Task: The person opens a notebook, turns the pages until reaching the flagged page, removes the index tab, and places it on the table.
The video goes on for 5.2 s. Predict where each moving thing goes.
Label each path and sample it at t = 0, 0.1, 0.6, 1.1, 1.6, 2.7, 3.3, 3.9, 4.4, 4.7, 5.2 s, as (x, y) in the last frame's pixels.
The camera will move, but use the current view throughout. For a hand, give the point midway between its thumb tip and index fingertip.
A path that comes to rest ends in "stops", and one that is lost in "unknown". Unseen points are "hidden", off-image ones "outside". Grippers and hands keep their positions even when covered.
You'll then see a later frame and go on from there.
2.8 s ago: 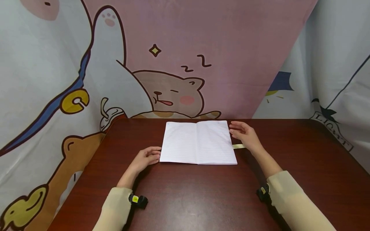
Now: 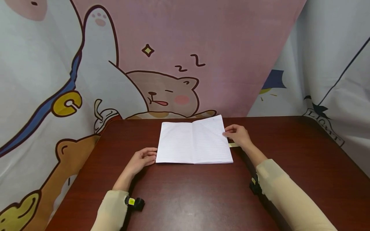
right hand: (229, 133) (229, 133) (229, 132) (229, 130) (229, 129) (223, 129) (223, 129) (224, 127) (224, 128) (224, 128) (220, 128)

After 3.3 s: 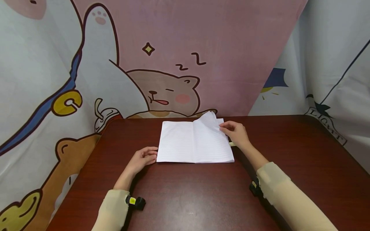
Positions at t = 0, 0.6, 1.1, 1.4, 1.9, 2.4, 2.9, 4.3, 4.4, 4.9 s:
right hand: (224, 128) (225, 127) (226, 127) (225, 127) (221, 128) (217, 128) (213, 131) (204, 133) (204, 133) (201, 132)

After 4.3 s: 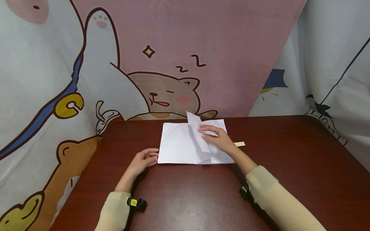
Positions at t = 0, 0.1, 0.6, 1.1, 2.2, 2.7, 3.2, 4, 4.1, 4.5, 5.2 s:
right hand: (204, 134) (204, 134) (201, 133) (202, 133) (212, 128) (217, 126) (220, 125) (224, 124) (225, 124) (226, 124) (228, 125)

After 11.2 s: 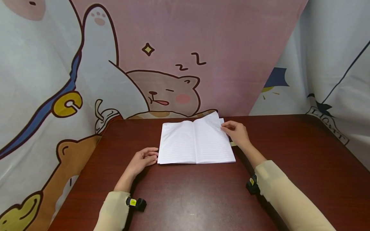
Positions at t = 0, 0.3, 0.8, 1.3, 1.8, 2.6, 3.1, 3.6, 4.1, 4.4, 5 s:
right hand: (226, 127) (222, 127) (218, 129) (214, 132) (209, 133) (201, 136) (197, 140) (195, 141) (196, 140) (199, 137) (212, 129)

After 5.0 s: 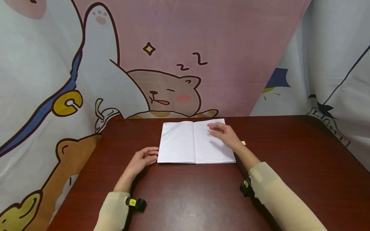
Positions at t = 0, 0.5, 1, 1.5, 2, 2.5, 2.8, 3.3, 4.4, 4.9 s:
right hand: (213, 129) (223, 125) (231, 128) (230, 129) (230, 133) (231, 131) (231, 131) (231, 132) (224, 129) (219, 130)

